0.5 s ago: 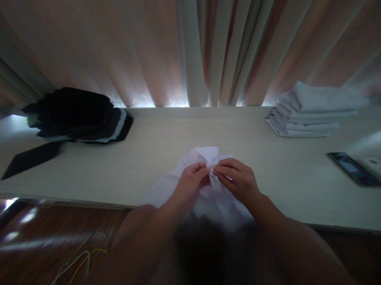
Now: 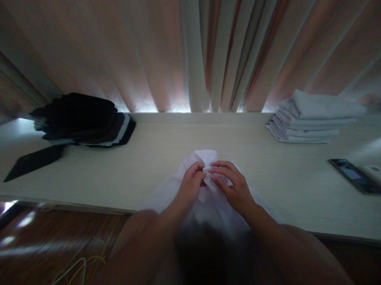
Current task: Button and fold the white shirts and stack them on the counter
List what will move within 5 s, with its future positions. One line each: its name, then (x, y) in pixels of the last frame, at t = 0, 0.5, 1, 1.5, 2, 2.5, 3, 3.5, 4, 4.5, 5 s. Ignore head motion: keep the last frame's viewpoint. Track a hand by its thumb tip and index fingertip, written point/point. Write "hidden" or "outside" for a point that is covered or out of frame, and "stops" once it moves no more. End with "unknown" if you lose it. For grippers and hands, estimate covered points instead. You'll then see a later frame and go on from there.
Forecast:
white button-up shirt: (207, 198) (212, 199) (213, 199) (214, 198) (212, 197) (214, 196) (216, 196) (216, 199) (217, 199) (215, 198) (213, 197)
left hand: (207, 175)/(208, 173) (212, 169)/(214, 168) (216, 173)/(214, 179) (215, 170)/(212, 176) (203, 159)/(203, 162) (210, 174)/(214, 174) (211, 168)/(211, 175) (219, 177)/(217, 177) (222, 178)/(220, 178) stops
right hand: (214, 177)/(210, 170) (222, 169)/(223, 171) (221, 172)/(222, 175) (224, 170)/(226, 168) (222, 171)/(225, 179) (229, 171)/(224, 164) (223, 174)/(226, 169) (223, 174)/(228, 171) (224, 175)/(229, 172) (224, 176)/(225, 175) (222, 178)/(224, 174)

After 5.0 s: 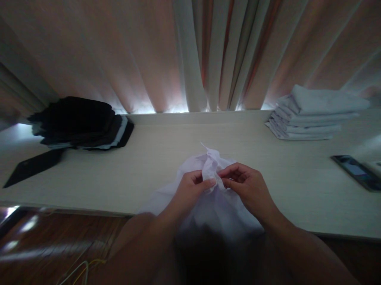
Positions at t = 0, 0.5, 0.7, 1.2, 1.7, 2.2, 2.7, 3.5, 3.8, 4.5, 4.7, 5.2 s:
white button-up shirt: (211, 199) (211, 199) (210, 198) (209, 199) (211, 200) (211, 201) (208, 199) (211, 201) (212, 202) (215, 204) stops
left hand: (219, 181)/(219, 179) (219, 181)/(218, 180) (219, 182)/(218, 183) (218, 184)/(215, 188) (220, 182)/(217, 181) (216, 178)/(208, 193) (212, 179)/(205, 192) (217, 187)/(208, 196) (217, 189)/(208, 197) (221, 193)/(215, 202) (222, 190)/(215, 199) (223, 188)/(216, 195)
right hand: (220, 179)/(222, 175) (219, 179)/(217, 177) (218, 181)/(216, 180) (215, 183)/(212, 181) (219, 181)/(216, 180) (217, 181)/(214, 179) (216, 181)/(214, 179) (218, 182)/(218, 180) (219, 185)/(220, 180) (222, 188)/(224, 184) (224, 189)/(226, 184) (225, 188)/(228, 181)

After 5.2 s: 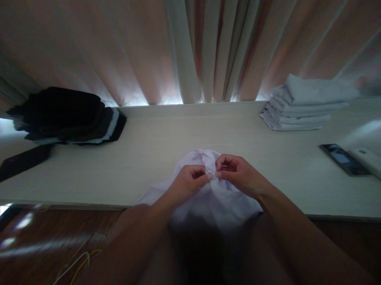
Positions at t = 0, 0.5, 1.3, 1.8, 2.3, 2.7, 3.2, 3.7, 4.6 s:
left hand: (215, 176)/(209, 184) (203, 163)/(199, 169) (202, 162)/(199, 169) (205, 164)/(201, 172) (204, 164)/(199, 172) (210, 180)/(209, 172) (195, 157)/(197, 162) (198, 157)/(201, 166) (196, 156)/(195, 152)
right hand: (217, 177)/(220, 170) (211, 176)/(215, 179) (212, 176)/(217, 181) (209, 172)/(211, 177) (210, 170)/(212, 174) (219, 157)/(222, 162) (222, 173)/(225, 177) (218, 173)/(225, 177) (208, 167)/(208, 162)

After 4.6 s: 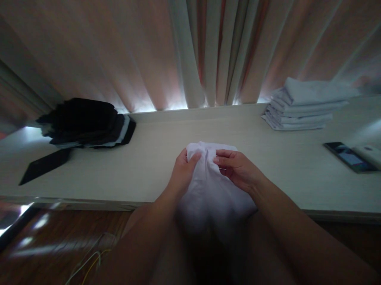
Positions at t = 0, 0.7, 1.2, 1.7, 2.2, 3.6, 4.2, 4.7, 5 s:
left hand: (202, 152)/(201, 149) (210, 163)/(205, 166) (209, 162)/(207, 163) (213, 163)/(208, 168) (211, 162)/(207, 165) (212, 165)/(210, 165) (208, 160)/(207, 166) (207, 162)/(203, 171) (206, 161)/(202, 171)
right hand: (213, 161)/(213, 157) (214, 162)/(216, 159) (214, 163)/(216, 166) (213, 161)/(215, 165) (215, 164)/(213, 163) stops

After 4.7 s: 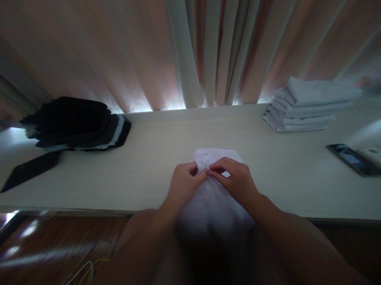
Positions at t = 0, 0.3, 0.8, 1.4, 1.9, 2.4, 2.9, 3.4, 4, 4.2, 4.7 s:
left hand: (209, 169)/(203, 180) (207, 168)/(202, 179) (209, 169)/(206, 179) (212, 169)/(212, 173) (209, 169)/(210, 174) (208, 169)/(207, 175) (210, 169)/(212, 170) (210, 170)/(208, 175) (208, 170)/(204, 177) (207, 170)/(205, 176) (211, 173)/(211, 173)
right hand: (209, 173)/(210, 171) (210, 172)/(212, 168) (213, 172)/(216, 168) (216, 173)/(219, 168) (209, 172)/(216, 169) stops

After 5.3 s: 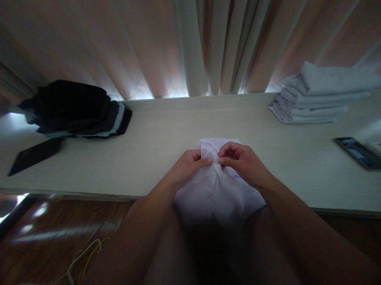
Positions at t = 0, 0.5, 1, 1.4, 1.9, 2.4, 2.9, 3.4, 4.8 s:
left hand: (215, 161)/(215, 163) (214, 157)/(213, 158) (217, 163)/(214, 166) (209, 154)/(211, 153) (210, 172)/(208, 165) (203, 162)/(203, 150) (215, 162)/(210, 154) (211, 158)/(205, 154) (212, 157)/(212, 155)
right hand: (217, 160)/(221, 158) (218, 159)/(223, 155) (221, 155)/(228, 152) (221, 159)/(224, 159) (230, 159)/(229, 162) (229, 164)/(224, 161) (223, 154)/(225, 162) (218, 159)/(215, 160) (216, 161)/(211, 158)

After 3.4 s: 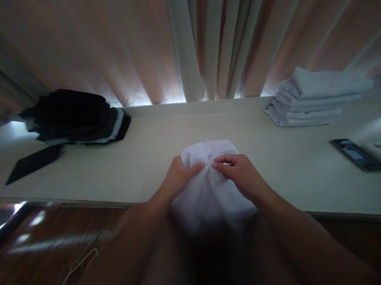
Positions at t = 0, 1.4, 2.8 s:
left hand: (205, 163)/(201, 159) (207, 162)/(208, 159) (211, 168)/(212, 158)

